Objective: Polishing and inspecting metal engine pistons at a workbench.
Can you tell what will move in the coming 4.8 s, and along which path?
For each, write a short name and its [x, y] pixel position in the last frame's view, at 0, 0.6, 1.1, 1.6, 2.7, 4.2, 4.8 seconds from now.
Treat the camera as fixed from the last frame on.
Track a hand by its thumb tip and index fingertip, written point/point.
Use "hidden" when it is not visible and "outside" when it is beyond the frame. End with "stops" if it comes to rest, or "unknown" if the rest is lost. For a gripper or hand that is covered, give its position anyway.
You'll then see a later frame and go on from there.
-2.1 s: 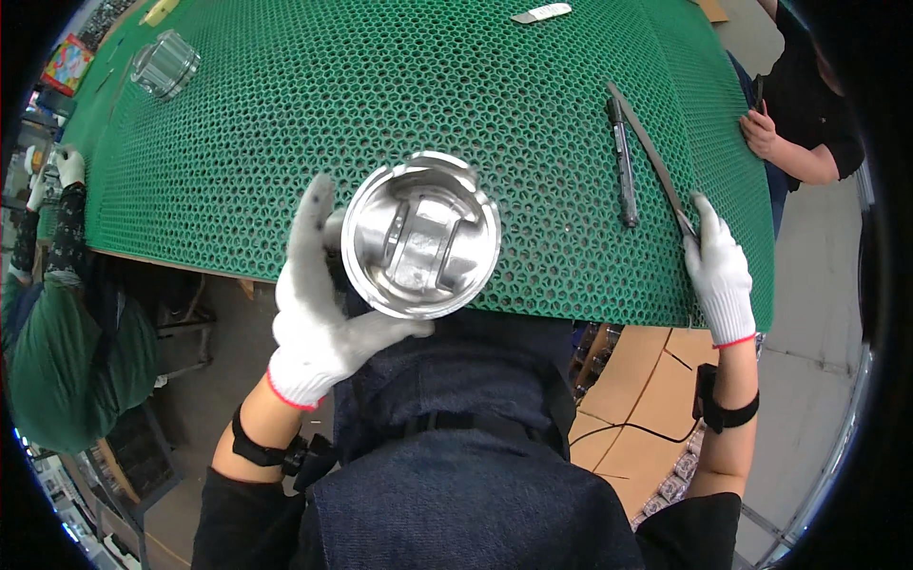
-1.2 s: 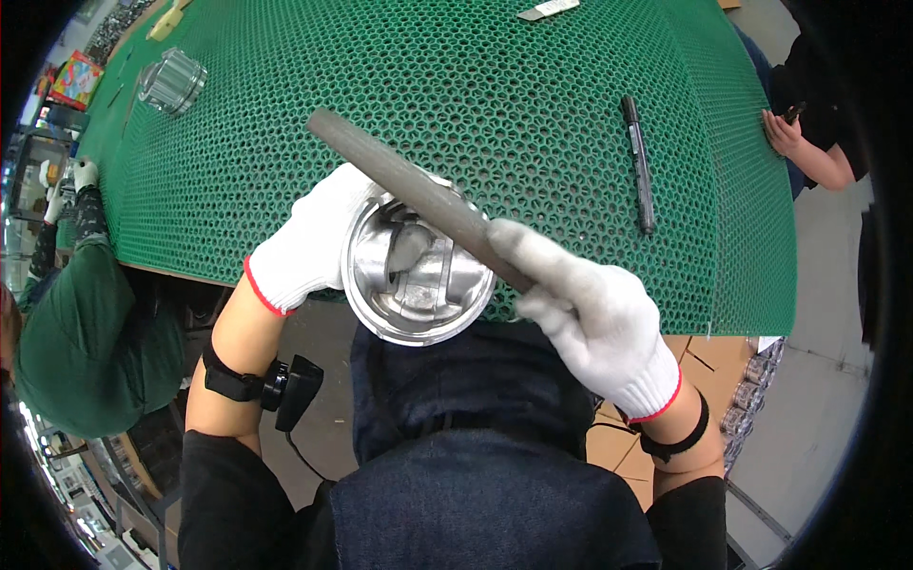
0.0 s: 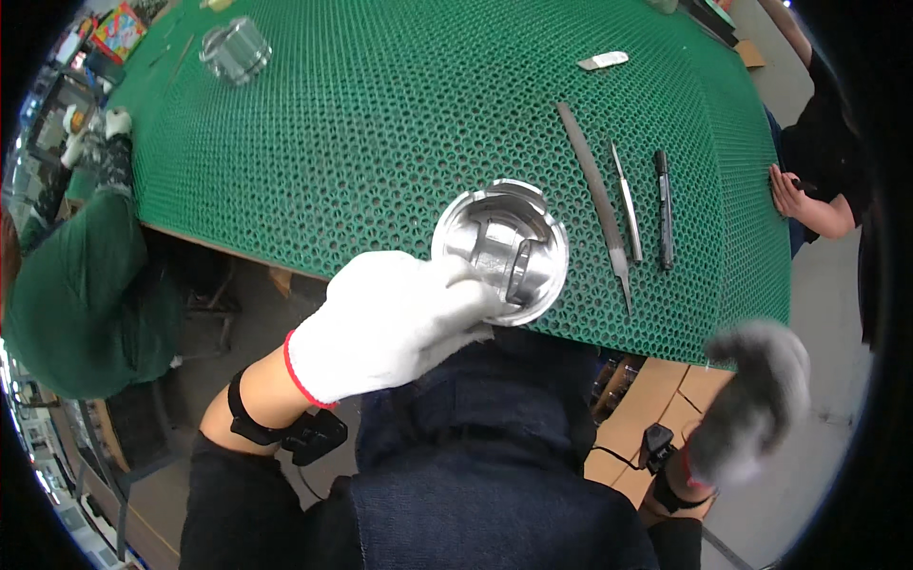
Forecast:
shiny metal piston: [499, 254] [232, 62] stops
left hand: [452, 343]/[468, 306] [323, 173]/[327, 103] [522, 395]/[569, 364] [682, 462]/[719, 450] [722, 379]/[748, 351] [697, 442]/[708, 436] [167, 475]/[185, 411]
right hand: [730, 394]/[742, 348] [720, 531]/[719, 513] [565, 511]/[559, 517] [595, 448]/[587, 448] [706, 471]/[717, 475] [646, 479]/[641, 469] [709, 326]/[713, 254]

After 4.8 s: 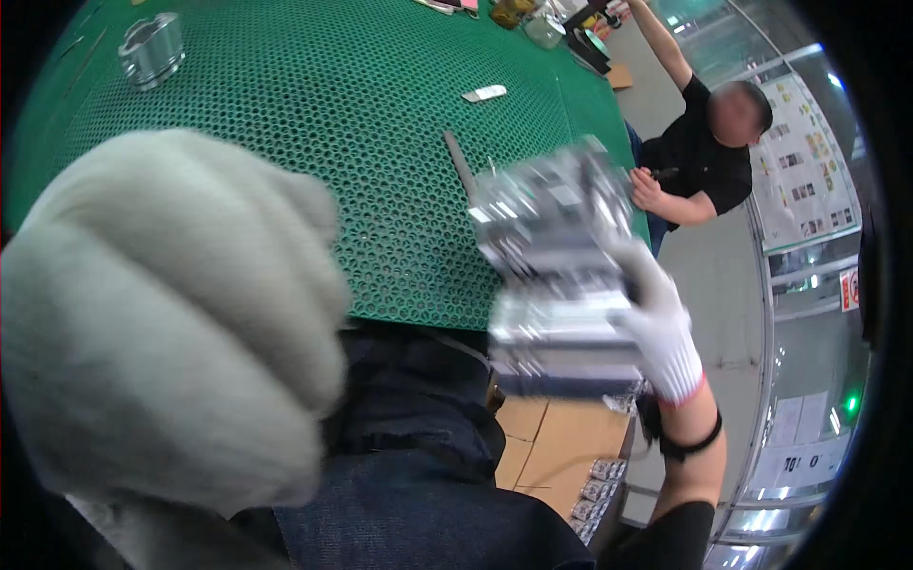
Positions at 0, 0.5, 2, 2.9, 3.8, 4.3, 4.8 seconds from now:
long flat metal file: [461, 165] [461, 165] [487, 214] [560, 260] [587, 260] stops
thin metal scraper: [513, 216] [513, 216] hidden [594, 347] [600, 387] hidden hidden
shiny metal piston: [559, 339] [335, 190] [402, 300] [374, 251] [408, 231] [439, 256] [433, 267]
left hand: [198, 540]/[209, 443] [271, 395]/[253, 357] [394, 367]/[402, 322] [365, 313]/[357, 267] [396, 269]/[412, 250] [447, 251]/[464, 230] [437, 336]/[463, 307]
right hand: [598, 298]/[594, 246] [402, 120]/[389, 82] [526, 295]/[524, 258] [587, 355]/[561, 351] [514, 452]/[536, 422] [529, 297]/[521, 264] [487, 318]/[477, 292]

